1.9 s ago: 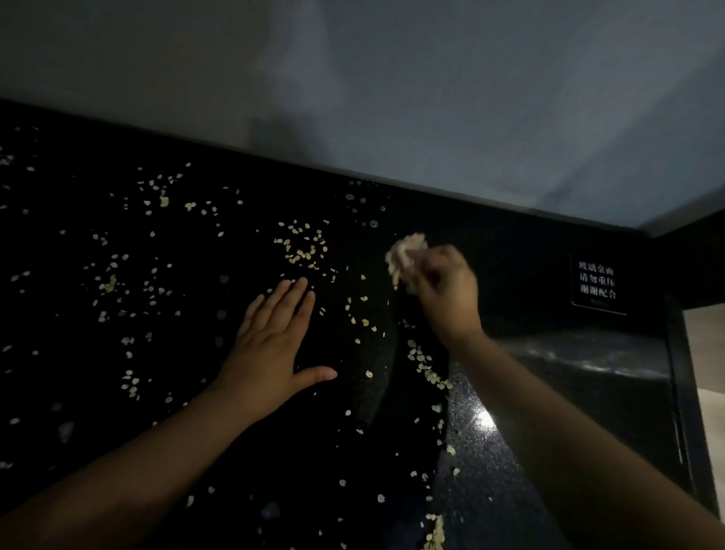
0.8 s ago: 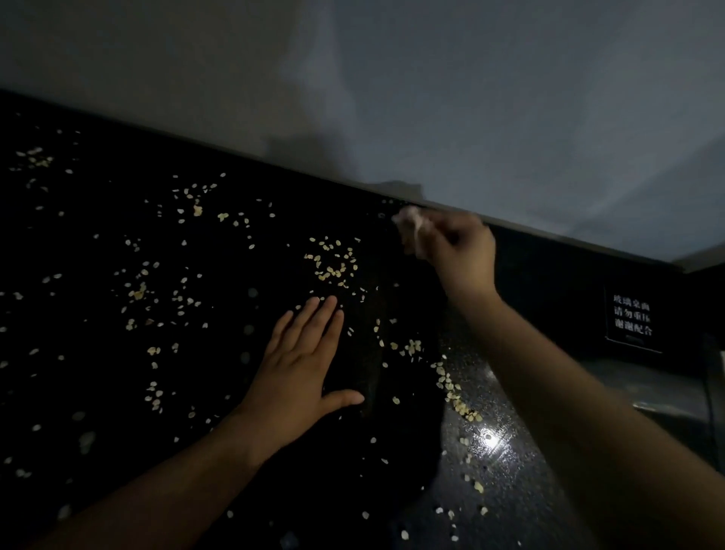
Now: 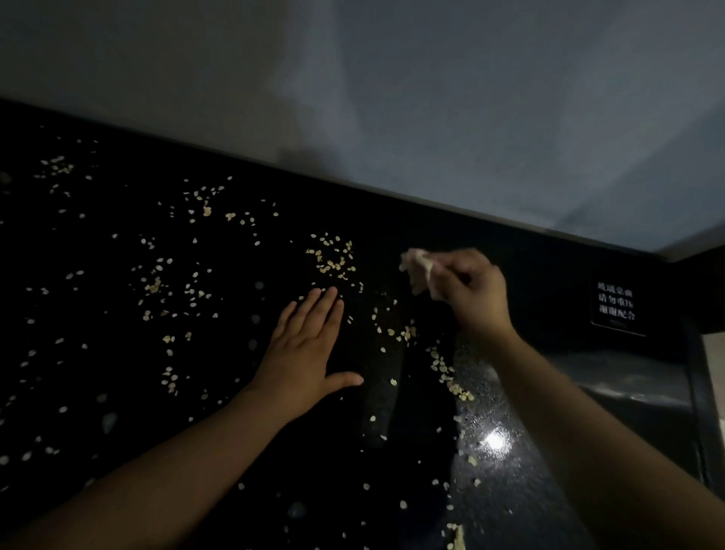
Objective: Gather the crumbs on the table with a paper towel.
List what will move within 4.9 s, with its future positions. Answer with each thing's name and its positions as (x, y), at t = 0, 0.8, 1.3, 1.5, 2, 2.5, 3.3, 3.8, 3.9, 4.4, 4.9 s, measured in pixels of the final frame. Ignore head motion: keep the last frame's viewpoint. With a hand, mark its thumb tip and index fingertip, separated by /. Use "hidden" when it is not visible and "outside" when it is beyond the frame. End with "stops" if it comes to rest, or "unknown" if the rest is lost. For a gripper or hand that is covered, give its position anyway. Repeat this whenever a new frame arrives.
crumpled paper towel: (419, 270) (453, 301) (431, 449) (454, 391) (391, 364) (381, 266) (361, 226) (312, 335) (314, 326) (355, 203) (274, 267)
oat flake crumbs: (408, 337) (408, 337) (429, 471) (438, 487) (417, 445) (414, 442) (414, 442) (319, 352) (310, 346) (292, 351) (291, 344)
left hand: (365, 374)/(339, 294) (352, 423)/(335, 352) (353, 447)/(331, 370) (351, 460)/(327, 382) (313, 428)/(283, 353) (299, 433)/(276, 349) (272, 434)/(271, 364) (238, 370)/(231, 315) (239, 371)/(232, 312) (237, 364)/(235, 314) (212, 340)/(217, 315)
right hand: (435, 266)/(427, 263) (462, 300)/(453, 292) (444, 463)/(430, 452) (470, 391)/(459, 384) (399, 382)/(388, 371) (387, 256)/(380, 256) (369, 214)/(364, 217) (327, 344)/(312, 335) (332, 324)/(319, 317) (368, 200)/(356, 199) (285, 283)/(276, 277)

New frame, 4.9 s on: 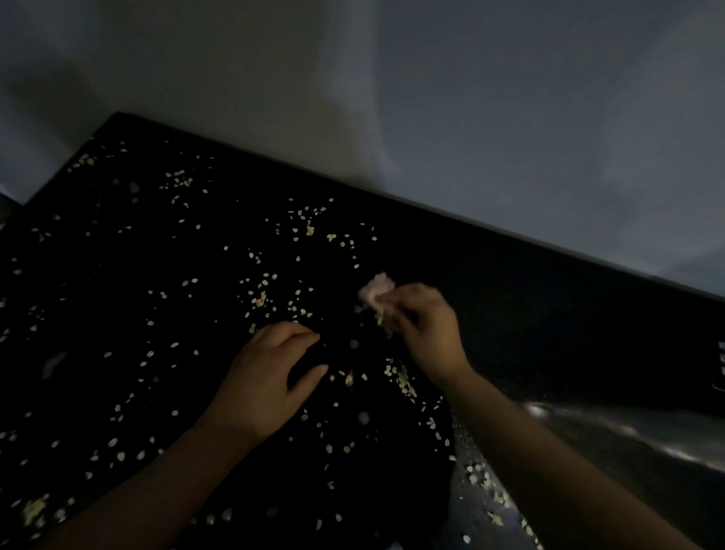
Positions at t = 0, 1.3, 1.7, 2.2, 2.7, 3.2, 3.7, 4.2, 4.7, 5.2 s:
crumpled paper towel: (377, 293) (425, 204) (322, 266) (350, 195) (336, 201) (281, 223) (304, 197) (288, 189) (235, 265) (239, 194)
oat flake crumbs: (397, 374) (321, 316) (295, 303) (308, 308) (284, 304) (276, 300) (273, 296) (273, 296) (257, 307) (256, 295)
left hand: (328, 364)/(322, 335) (280, 356)/(259, 273) (272, 353)/(257, 273) (264, 344)/(251, 273) (214, 299)/(206, 251) (214, 293)/(201, 247) (214, 296)/(201, 247) (213, 304)/(201, 245) (167, 293)/(171, 242) (142, 285)/(149, 242)
right hand: (388, 310)/(378, 302) (434, 205)/(434, 199) (340, 281)/(330, 275) (348, 206)/(351, 205) (350, 201)/(344, 204) (293, 232)/(290, 231) (303, 200)/(302, 200) (299, 182)/(298, 190) (252, 262)/(243, 258) (238, 201)/(240, 202)

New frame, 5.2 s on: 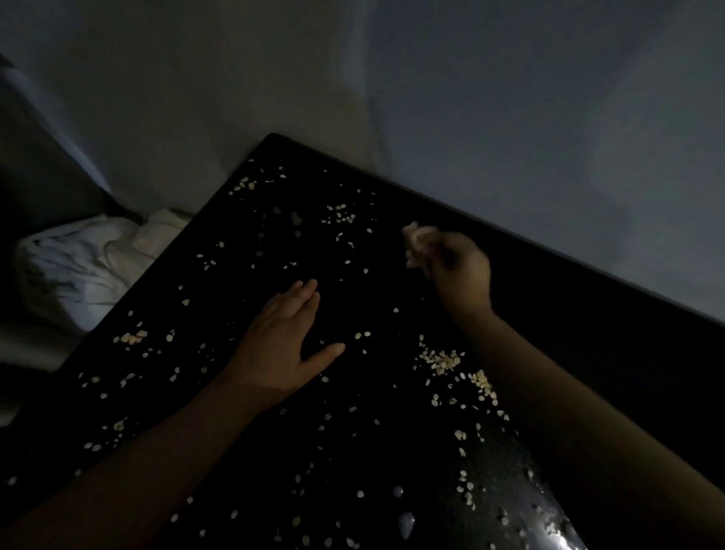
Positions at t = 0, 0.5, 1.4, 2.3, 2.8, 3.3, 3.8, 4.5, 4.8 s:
crumpled paper towel: (418, 243) (434, 211) (343, 231) (314, 245) (282, 218) (297, 166) (279, 152) (249, 148) (246, 152)
oat flake crumbs: (447, 365) (447, 365) (356, 337) (306, 275) (298, 271) (267, 268) stops
left hand: (342, 346)/(321, 285) (343, 358)/(321, 291) (279, 325)/(269, 276) (272, 315)/(266, 268) (260, 310)/(264, 273) (211, 276)/(202, 229) (202, 275)/(201, 232) (179, 246)/(188, 214) (181, 246)/(182, 213)
right hand: (417, 250)/(416, 250) (438, 203)/(437, 215) (344, 243)/(345, 243) (322, 248)/(321, 253) (294, 230)/(289, 228) (297, 169)/(299, 171) (288, 145)/(289, 151) (268, 143)/(260, 143) (239, 152)/(243, 152)

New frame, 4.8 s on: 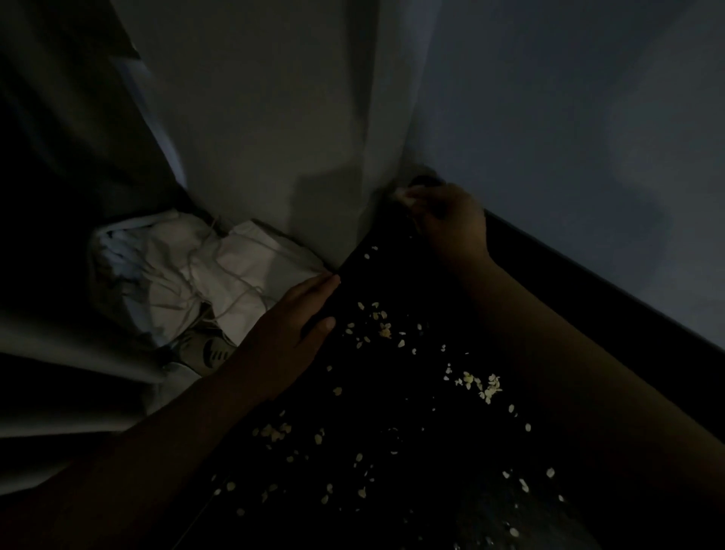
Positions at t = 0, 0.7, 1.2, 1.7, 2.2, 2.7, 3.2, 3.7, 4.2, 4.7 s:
crumpled paper towel: (406, 201) (407, 187) (395, 214) (359, 309) (324, 385) (351, 288) (406, 333) (411, 425) (269, 370) (267, 327)
oat flake crumbs: (431, 361) (431, 361) (431, 361) (382, 368) (354, 424) (401, 465) (401, 465) (430, 476) (331, 528) (331, 528)
left hand: (336, 317)/(338, 272) (334, 316)/(336, 274) (317, 333)/(309, 304) (299, 349)/(298, 336) (277, 365)/(277, 350) (289, 360)/(286, 338) (309, 389)/(306, 347) (291, 389)/(292, 352) (184, 461)/(195, 437) (138, 529)/(169, 475)
right hand: (401, 201)/(400, 198) (409, 183)/(407, 179) (399, 208)/(395, 209) (386, 312)/(370, 312) (348, 389)/(335, 394) (362, 301)/(345, 290) (416, 326)/(407, 331) (427, 412)/(416, 418) (283, 375)/(272, 380) (288, 329)/(266, 325)

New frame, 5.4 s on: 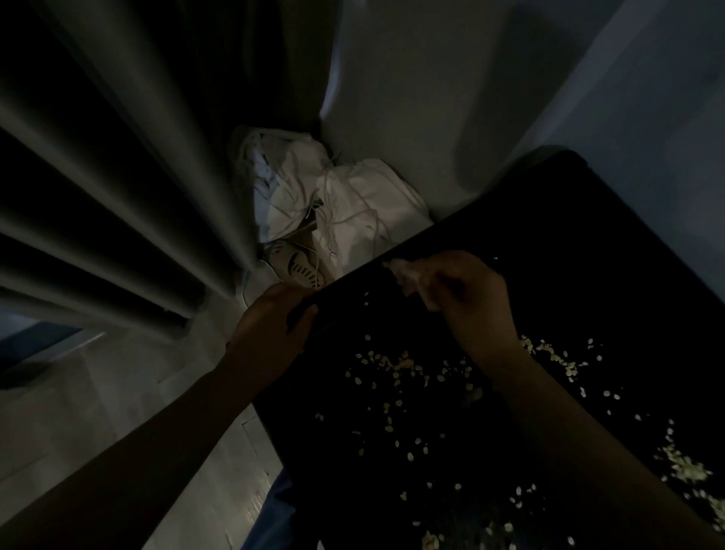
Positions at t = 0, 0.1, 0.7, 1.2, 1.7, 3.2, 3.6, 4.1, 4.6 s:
crumpled paper towel: (407, 276) (401, 262) (403, 271) (381, 310) (435, 303) (424, 298) (428, 271) (420, 291) (433, 317)
oat flake crumbs: (436, 370) (436, 370) (436, 370) (398, 370) (422, 371) stops
right hand: (419, 274)/(402, 266) (410, 263)/(393, 249) (407, 292)/(401, 271) (397, 322)/(385, 314) (419, 285)/(432, 283) (426, 272)/(422, 290) (423, 266)/(424, 264) (414, 278)/(410, 280) (440, 307)/(443, 278)

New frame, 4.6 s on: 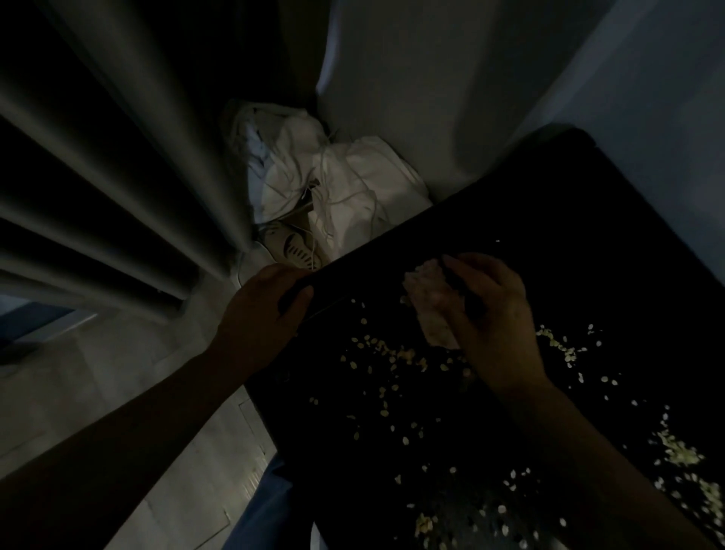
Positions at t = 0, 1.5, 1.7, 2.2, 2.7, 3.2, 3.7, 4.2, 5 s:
crumpled paper towel: (432, 301) (400, 277) (389, 329) (352, 280) (341, 304) (324, 397) (259, 336) (349, 431) (320, 475)
oat flake crumbs: (419, 361) (419, 361) (393, 402) (441, 378) (441, 378) (424, 384) (406, 397) (460, 404) (444, 431)
left hand: (309, 286)/(310, 275) (258, 318)/(267, 300) (260, 315)/(268, 299) (255, 317)/(266, 298) (220, 342)/(226, 312) (179, 360)/(189, 334) (125, 369)/(142, 347) (231, 359)/(247, 329) (202, 342)/(214, 315)
right hand: (439, 291)/(443, 261) (409, 298)/(394, 280) (395, 337)/(389, 326) (347, 294)/(340, 278) (340, 299)/(339, 303) (315, 410)/(311, 412) (230, 364)/(246, 339) (335, 446)/(348, 411) (305, 488)/(317, 468)

